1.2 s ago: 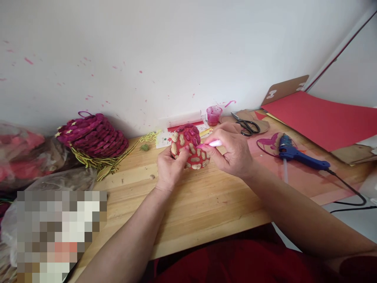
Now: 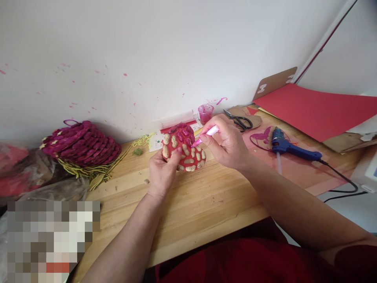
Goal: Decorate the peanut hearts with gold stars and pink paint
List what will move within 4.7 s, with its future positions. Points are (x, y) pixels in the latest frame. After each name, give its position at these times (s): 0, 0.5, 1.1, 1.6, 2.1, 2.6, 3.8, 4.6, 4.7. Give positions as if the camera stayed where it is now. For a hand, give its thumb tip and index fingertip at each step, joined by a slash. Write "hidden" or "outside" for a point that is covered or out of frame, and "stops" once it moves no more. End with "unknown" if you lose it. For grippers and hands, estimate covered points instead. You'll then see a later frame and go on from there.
red peanut-covered craft: (184, 149) (188, 152) (190, 153) (190, 155) stops
white and pink paintbrush: (206, 136) (212, 130) (212, 132) (211, 133) (213, 129) (211, 132) (214, 130) stops
left hand: (182, 147)/(180, 148) (186, 148)/(182, 145) (185, 150)/(183, 149) (186, 150)/(183, 150) (186, 151)/(183, 150) (184, 150)/(182, 147) (188, 154)/(184, 152) stops
right hand: (201, 134)/(204, 136) (208, 127)/(211, 129) (208, 127)/(212, 129) (210, 125)/(213, 127) (209, 126)/(212, 128) (209, 128)/(212, 130) (208, 126)/(213, 130) (211, 125)/(214, 127) (211, 125)/(214, 127)

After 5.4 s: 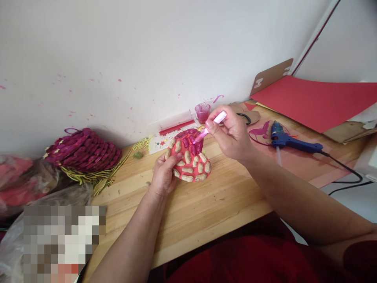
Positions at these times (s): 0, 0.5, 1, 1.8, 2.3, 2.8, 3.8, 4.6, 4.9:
red peanut-covered craft: (190, 156) (190, 155) (190, 155) (191, 153) (191, 149) (189, 147) (188, 149) (185, 149) (183, 148)
white and pink paintbrush: (210, 127) (208, 129) (210, 128) (210, 126) (202, 135) (203, 133) (198, 139) (194, 143) (194, 146)
left hand: (185, 153)/(181, 152) (186, 153)/(182, 153) (185, 152)/(183, 153) (188, 150)/(184, 156) (194, 154)/(189, 157) (193, 154)/(190, 157) (191, 154)/(189, 157) (186, 148)/(183, 161) (184, 147)/(182, 160)
right hand: (206, 123)/(210, 125) (203, 127)/(210, 127) (204, 126)/(210, 128) (205, 124)/(210, 126) (197, 134)/(201, 136) (198, 130)/(203, 132) (194, 138)/(197, 140) (189, 145)/(193, 147) (189, 147)/(192, 150)

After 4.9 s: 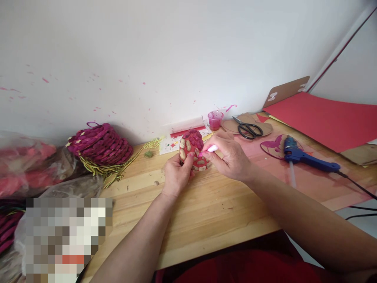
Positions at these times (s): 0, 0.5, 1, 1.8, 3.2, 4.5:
white and pink paintbrush: (208, 151) (210, 148) (216, 140) (233, 113) (219, 127) (212, 140)
left hand: (196, 151)/(192, 164) (194, 154)/(191, 163) (195, 151)/(190, 160) (195, 151)/(191, 161) (189, 150)/(187, 156) (191, 153)/(188, 160)
right hand: (202, 152)/(205, 154) (205, 150)/(208, 153) (214, 136)/(217, 139) (231, 103)/(234, 109) (215, 115)/(221, 122) (213, 137)/(215, 137)

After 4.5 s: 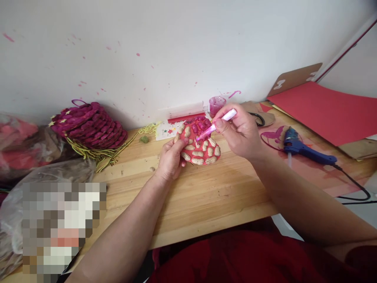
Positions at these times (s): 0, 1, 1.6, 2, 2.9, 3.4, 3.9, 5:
red peanut-covered craft: (199, 142) (200, 140) (199, 139) (196, 138) (198, 137) stops
white and pink paintbrush: (216, 125) (219, 127) (224, 120) (218, 127) (221, 123) (225, 119) (224, 120) (222, 120)
left hand: (191, 139)/(187, 147) (191, 138)/(185, 145) (192, 137)/(184, 145) (191, 137)/(183, 146) (192, 140)/(189, 148) (193, 141)/(187, 148) (191, 140)/(187, 148) (190, 135)/(185, 137)
right hand: (218, 121)/(219, 122) (217, 124)/(218, 124) (222, 118)/(222, 120) (215, 126)/(217, 125) (221, 117)/(222, 119) (222, 116)/(223, 118) stops

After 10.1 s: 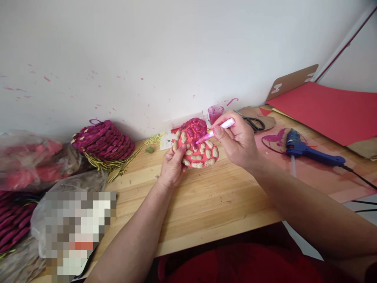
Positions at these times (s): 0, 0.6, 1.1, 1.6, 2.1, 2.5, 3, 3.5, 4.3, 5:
white and pink paintbrush: (215, 132) (217, 131) (215, 134) (216, 134) (211, 136) (214, 134) (211, 136) (209, 138) (208, 140) (206, 143)
right hand: (214, 128)/(215, 130) (215, 126)/(217, 128) (212, 129)/(215, 133) (212, 130)/(215, 134) (209, 132)/(211, 134) (209, 132)/(212, 134) (206, 135)/(210, 136) (206, 135)/(210, 137) (202, 141)/(207, 141) (200, 144)/(204, 145)

